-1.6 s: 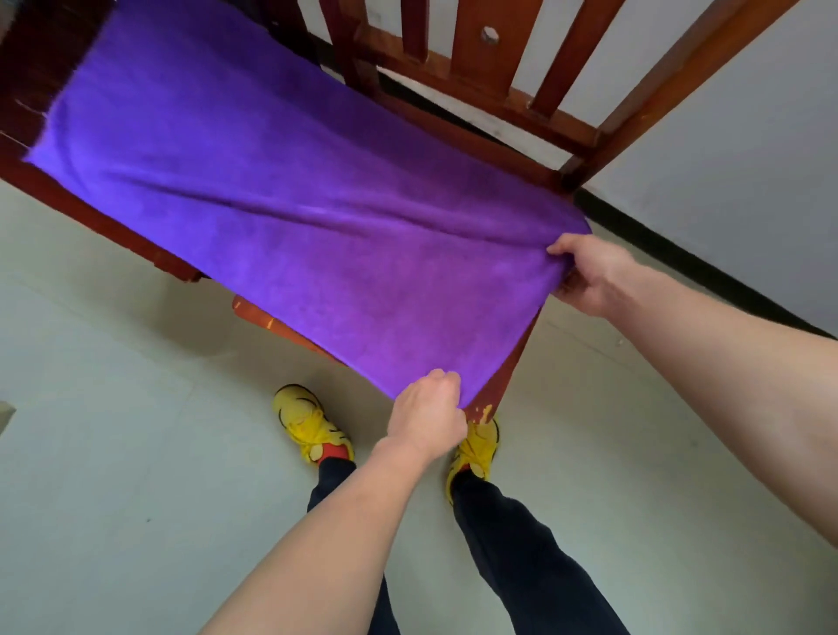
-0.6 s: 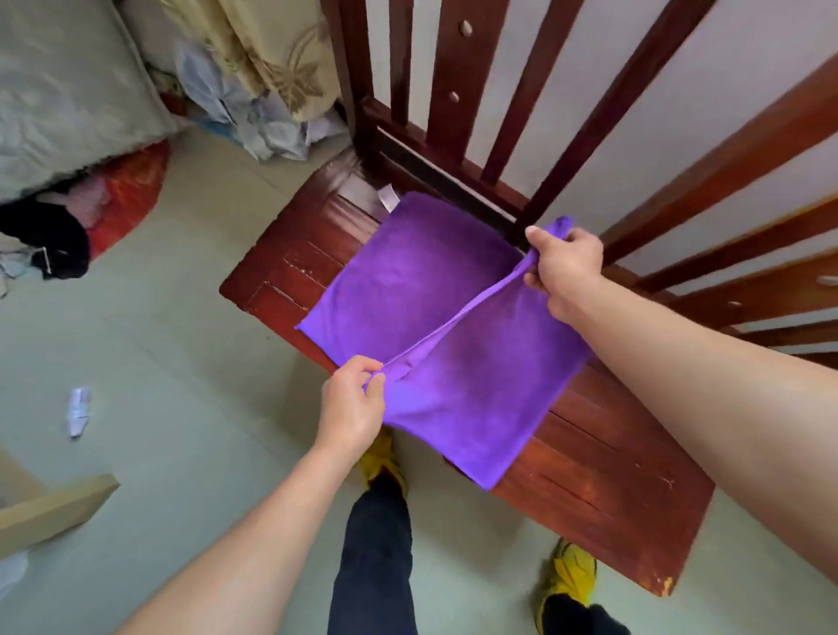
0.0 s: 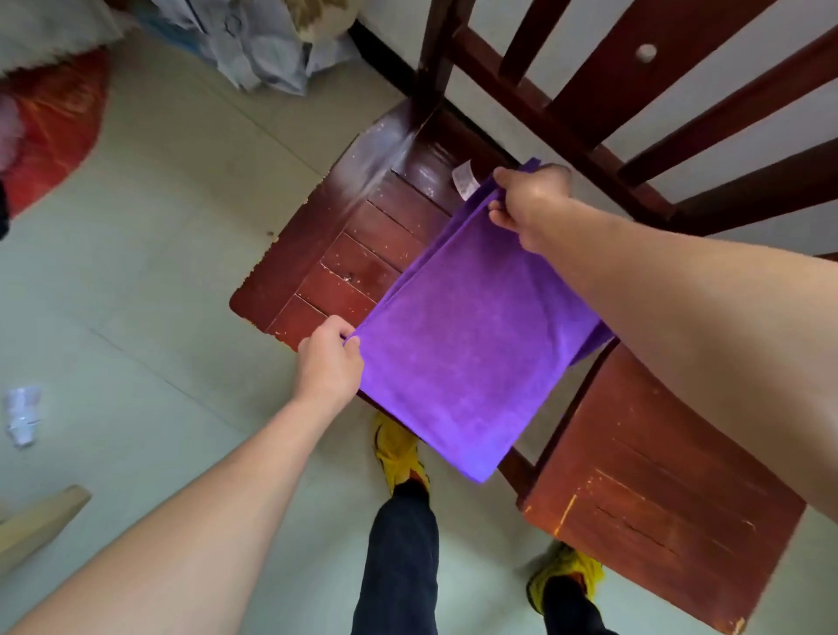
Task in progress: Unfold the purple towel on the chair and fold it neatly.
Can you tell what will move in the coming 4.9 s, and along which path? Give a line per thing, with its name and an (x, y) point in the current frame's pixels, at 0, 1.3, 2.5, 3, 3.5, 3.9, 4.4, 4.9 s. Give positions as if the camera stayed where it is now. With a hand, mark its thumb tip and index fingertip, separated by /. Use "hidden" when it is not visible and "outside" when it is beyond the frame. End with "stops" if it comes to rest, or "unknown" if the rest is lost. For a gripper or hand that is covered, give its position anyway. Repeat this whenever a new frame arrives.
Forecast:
purple towel: (471, 327) (460, 323) (449, 284) (441, 299) (434, 353) (462, 303) (462, 292) (469, 283)
left hand: (350, 338)/(355, 342) (341, 305)/(319, 292) (394, 168)/(375, 146) (309, 330)/(276, 338) (262, 344)/(234, 336) (346, 190)/(355, 193) (396, 214)/(407, 186) (395, 176)/(389, 178)
right hand: (497, 172)/(512, 176) (505, 390)/(543, 348) (537, 345)/(574, 344) (485, 446)/(478, 452) (522, 504)/(531, 504) (620, 347)/(610, 345) (570, 316)/(597, 290) (605, 298)/(607, 298)

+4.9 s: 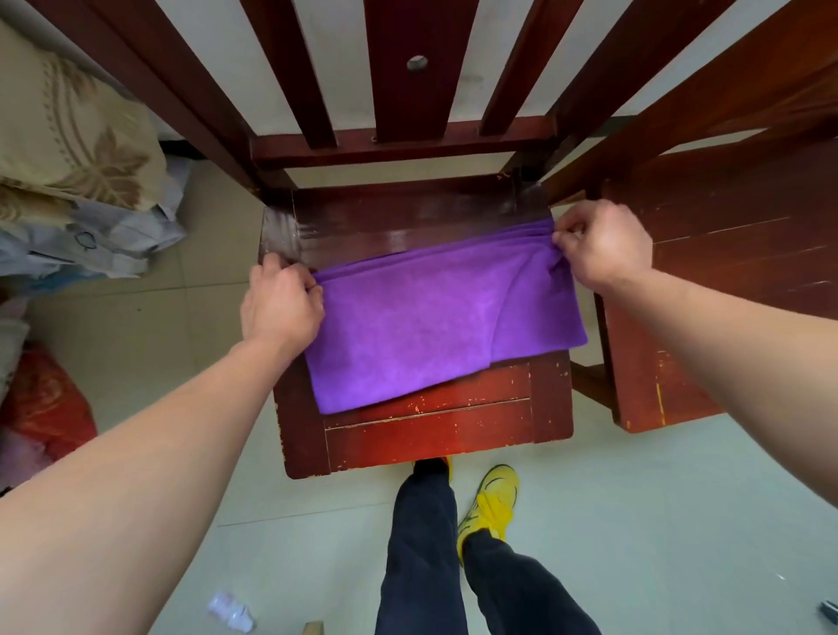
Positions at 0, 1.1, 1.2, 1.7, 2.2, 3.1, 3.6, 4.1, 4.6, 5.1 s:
purple towel: (439, 312) (454, 307) (452, 306) (447, 305) (454, 306) (468, 320) (465, 314) (455, 312) (367, 336) (376, 339)
left hand: (311, 285)/(308, 286) (403, 376)/(378, 335) (401, 403)/(376, 349) (369, 400)/(334, 392) (341, 400)/(338, 410) (380, 325)/(357, 289) (373, 310)/(340, 277) (419, 367)/(389, 293) (249, 402)/(235, 387) (324, 376)/(324, 351)
right hand: (554, 229)/(556, 224) (579, 344)/(590, 347) (598, 327)/(611, 334) (579, 332)/(579, 336) (587, 309)/(590, 320) (558, 272)/(569, 262) (573, 226)/(582, 233) (567, 275)/(580, 281) (356, 346)/(371, 318) (406, 273)/(393, 263)

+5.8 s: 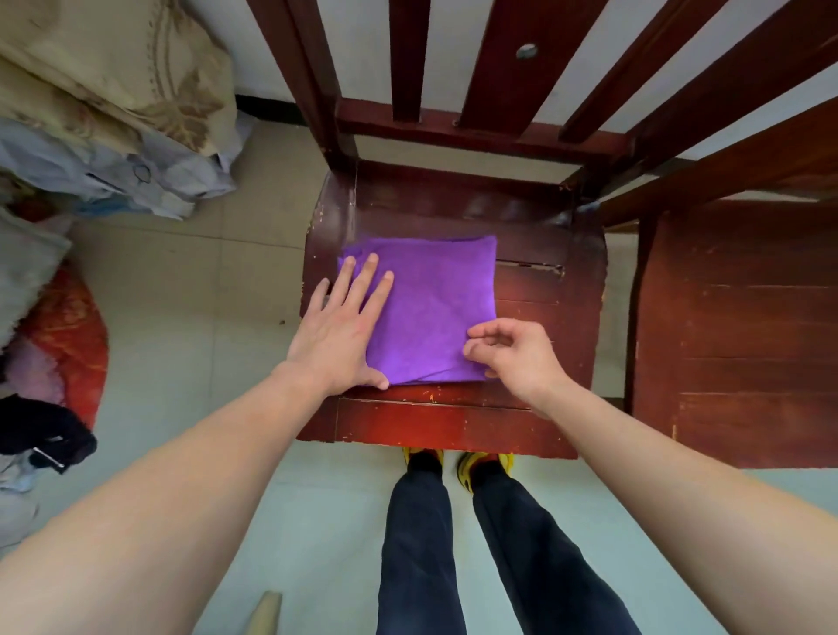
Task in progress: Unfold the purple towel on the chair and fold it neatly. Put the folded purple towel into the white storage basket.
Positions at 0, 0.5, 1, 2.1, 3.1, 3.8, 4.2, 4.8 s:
purple towel: (426, 309) (426, 314) (443, 315) (417, 314) (445, 363) outside outside hidden
left hand: (393, 386)/(385, 266) (412, 283)/(417, 288) (421, 252)/(422, 232) (376, 294)/(394, 276) (409, 332)/(440, 301) outside outside unknown
right hand: (466, 351)/(470, 340) (451, 346)/(478, 343) (472, 378)/(479, 333) (433, 335)/(435, 307) (465, 398)/(492, 359) outside outside unknown

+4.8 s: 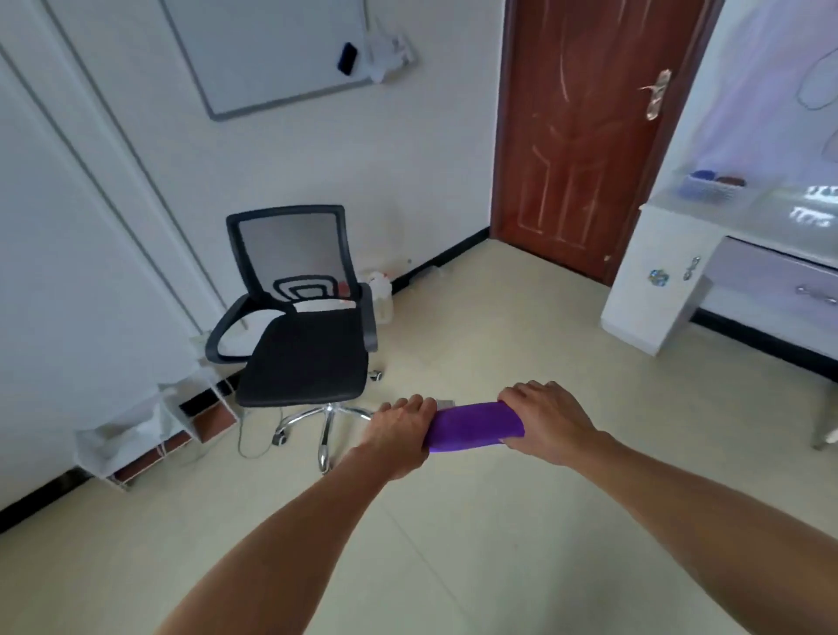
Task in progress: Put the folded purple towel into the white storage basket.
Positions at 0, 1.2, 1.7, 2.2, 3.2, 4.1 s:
purple towel: (471, 426) (686, 190) (736, 155) (758, 146) (757, 176) (757, 170)
left hand: (425, 437)/(429, 410) (656, 194)/(662, 186) (709, 156)/(719, 148) (734, 158)/(736, 150) (748, 178)/(744, 178) (697, 177)/(681, 188)
right hand: (507, 437)/(508, 412) (704, 199)/(711, 191) (750, 169)/(761, 159) (773, 148)/(779, 140) (764, 171)/(761, 173) (741, 172)/(737, 191)

